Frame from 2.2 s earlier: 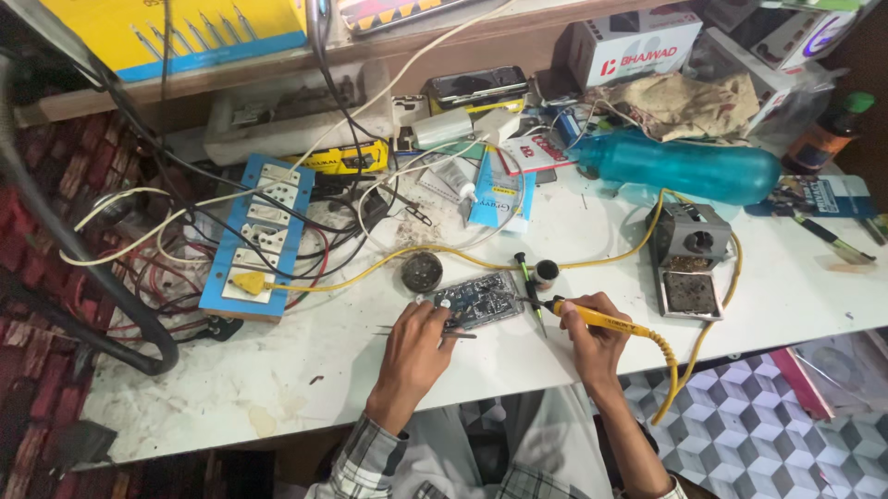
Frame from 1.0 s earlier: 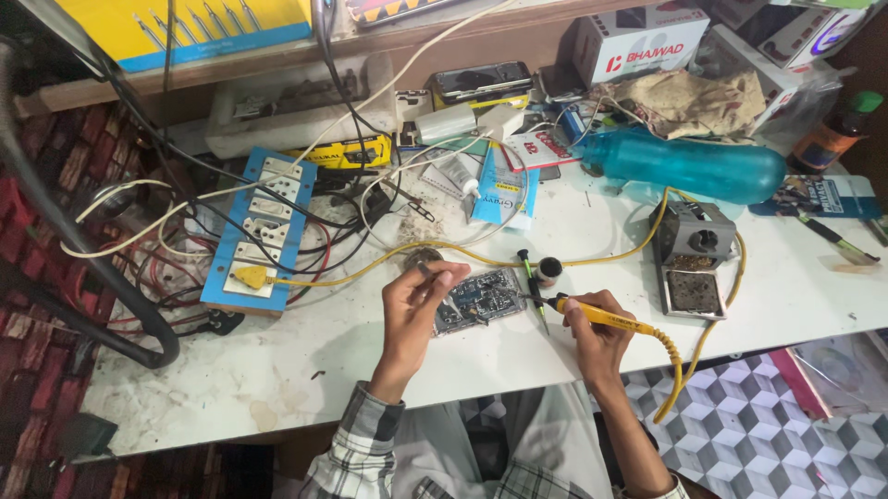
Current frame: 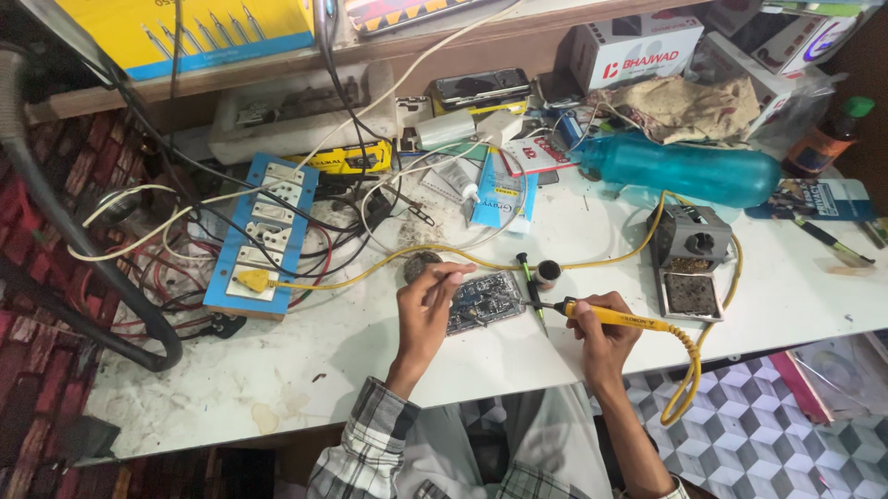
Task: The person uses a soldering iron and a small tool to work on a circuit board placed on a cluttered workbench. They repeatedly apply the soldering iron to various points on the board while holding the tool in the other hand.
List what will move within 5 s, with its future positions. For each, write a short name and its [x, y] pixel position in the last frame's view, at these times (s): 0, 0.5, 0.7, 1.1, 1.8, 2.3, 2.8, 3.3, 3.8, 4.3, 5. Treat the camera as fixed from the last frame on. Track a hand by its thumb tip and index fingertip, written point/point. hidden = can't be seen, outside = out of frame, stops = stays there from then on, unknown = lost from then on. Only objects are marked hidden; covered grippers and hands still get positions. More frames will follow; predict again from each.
metal tweezers: [452, 294] [445, 309] [450, 309] [448, 315] [447, 324] [417, 318] [417, 314] [441, 296] [429, 289] [424, 293] [419, 302]
left hand: [459, 274]/[468, 269] [453, 290]/[459, 282] [439, 301]/[451, 286] [409, 289]/[415, 281] [462, 330]/[451, 325] [473, 329]/[465, 303] [470, 323]/[461, 296] [449, 288]/[454, 277] [424, 269]/[431, 265] [414, 284]/[420, 286] [404, 295]/[412, 300]

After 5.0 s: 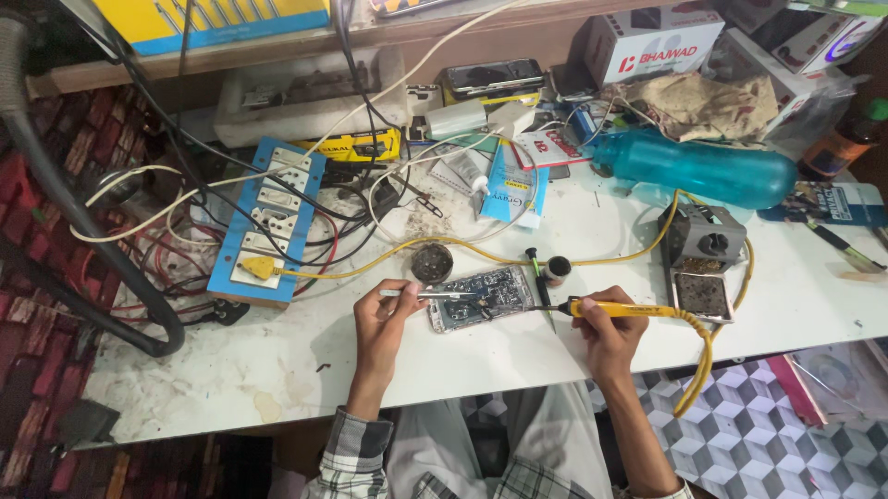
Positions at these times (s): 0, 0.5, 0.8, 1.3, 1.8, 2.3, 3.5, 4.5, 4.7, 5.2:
metal tweezers: [427, 294] [431, 295] [432, 293] [427, 290] [427, 292] [431, 291] [432, 293] [436, 268] [427, 276] [429, 285]
left hand: [412, 286]/[420, 291] [414, 288]/[422, 290] [416, 284]/[425, 288] [407, 282]/[418, 284] [408, 284]/[420, 286] [410, 285]/[420, 287] [409, 287]/[399, 267] [437, 271]/[417, 244] [447, 271]/[436, 249] [425, 280]/[418, 262]

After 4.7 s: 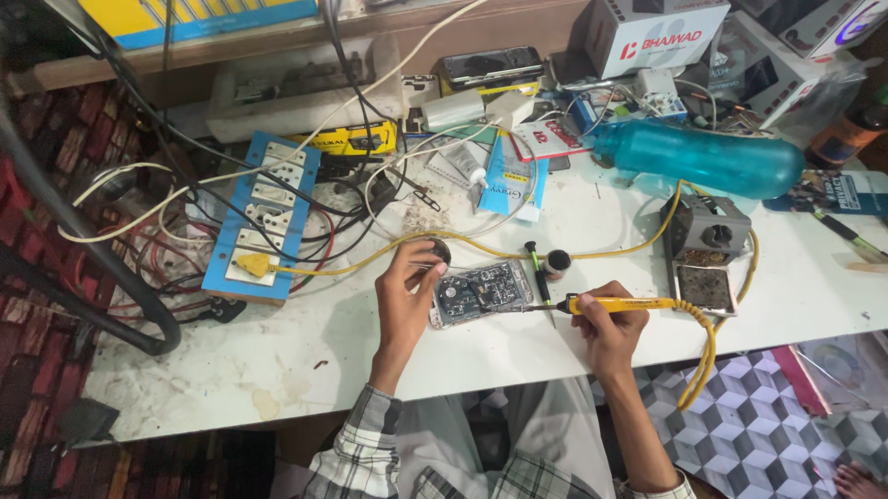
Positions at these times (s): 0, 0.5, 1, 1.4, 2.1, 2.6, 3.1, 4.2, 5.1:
metal tweezers: [423, 270] [425, 280] [415, 294] [425, 297] [439, 296] [437, 290] [443, 293] [412, 289] [421, 313]
left hand: [443, 266]/[431, 243] [421, 275]/[413, 257] [414, 292]/[379, 259] [424, 294]/[395, 265] [437, 296]/[418, 271] [433, 287]/[415, 264] [439, 291]/[424, 268] [408, 289]/[389, 276] [421, 318]/[405, 288]

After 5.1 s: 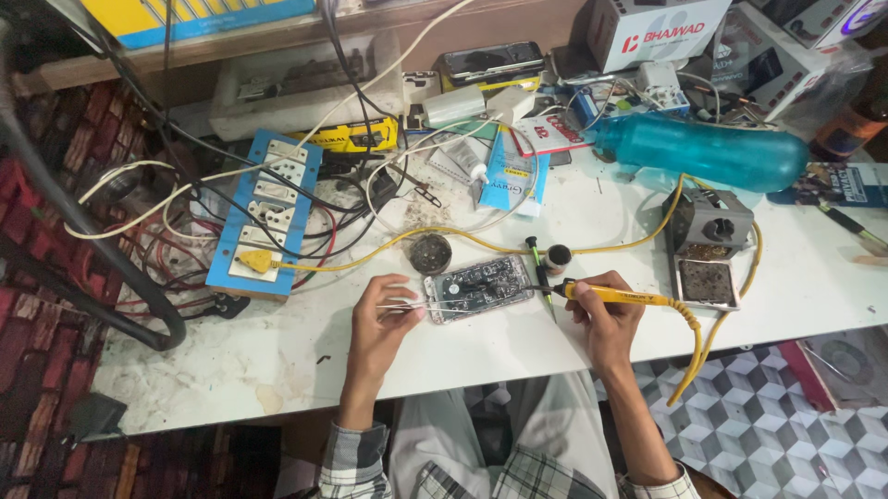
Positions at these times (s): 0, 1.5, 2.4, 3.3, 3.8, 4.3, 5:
left hand: [423, 313]/[408, 283] [409, 303]/[408, 304] [401, 293]/[404, 303] [407, 301]/[411, 311] [409, 298]/[412, 309] [422, 294]/[410, 301] [431, 316]/[428, 303]

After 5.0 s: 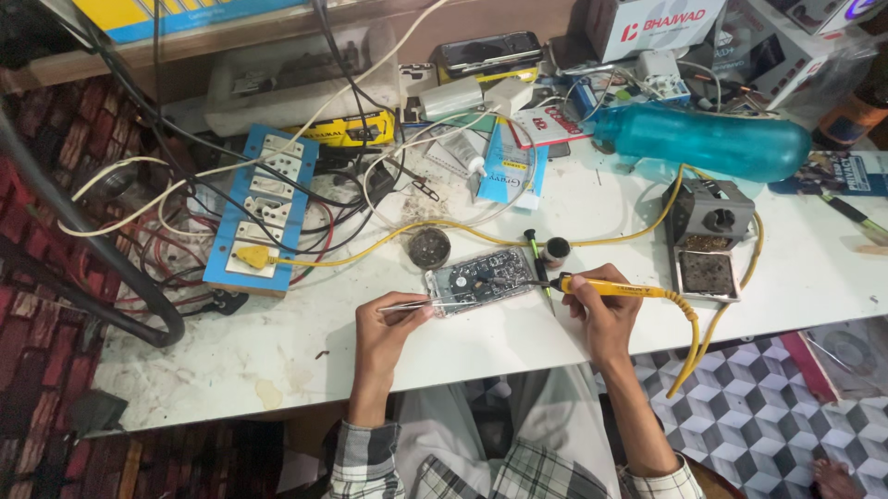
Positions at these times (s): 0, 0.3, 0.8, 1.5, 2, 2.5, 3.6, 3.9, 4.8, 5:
yellow soldering iron: [595, 287] [595, 286] [594, 286] [600, 285] [609, 290] [607, 289] [615, 292] [613, 290] [613, 275] [610, 264]
metal tweezers: [425, 305] [430, 297] [426, 290] [431, 292] [433, 291] [431, 292] [408, 275] stops
left hand: [431, 312]/[428, 298] [433, 296]/[433, 299] [427, 289]/[428, 286] [433, 293]/[434, 290] [436, 291]/[437, 290] [440, 292]/[435, 289] [414, 276]/[409, 274] stops
right hand: [578, 278]/[575, 285] [577, 278]/[576, 284] [577, 278]/[575, 283] [583, 278]/[582, 284] [593, 281]/[593, 290] [589, 280]/[589, 289] [602, 280]/[600, 289] [599, 279]/[596, 288] [598, 265]/[599, 273] [594, 257]/[596, 267]

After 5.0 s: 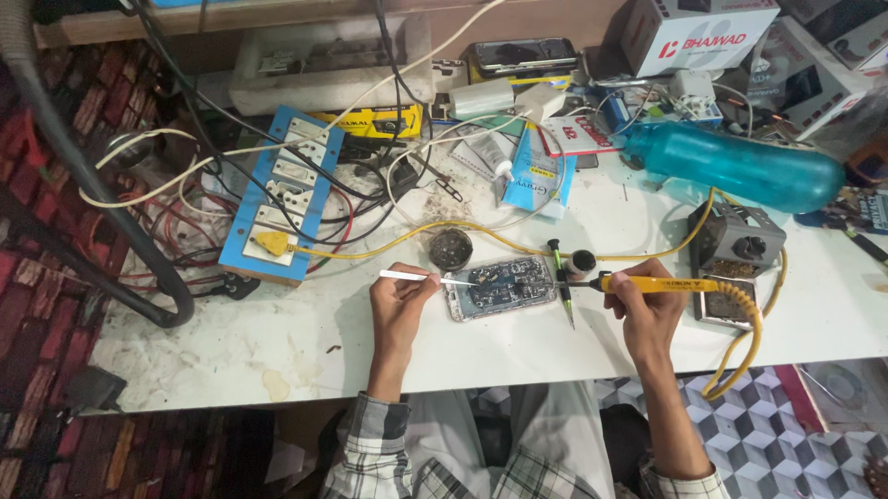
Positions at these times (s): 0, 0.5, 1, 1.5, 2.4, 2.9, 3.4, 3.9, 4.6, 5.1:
yellow soldering iron: [635, 283] [642, 274] [637, 262] [631, 266] [619, 274] [626, 274] [628, 274] [628, 276] [625, 278] [617, 272]
right hand: [620, 275]/[620, 284] [626, 265]/[627, 274] [619, 255]/[618, 268] [615, 259]/[613, 270] [603, 265]/[604, 276] [607, 265]/[608, 275] [610, 263]/[612, 276] [612, 265]/[613, 277] [608, 267]/[610, 278] [597, 262]/[599, 274]

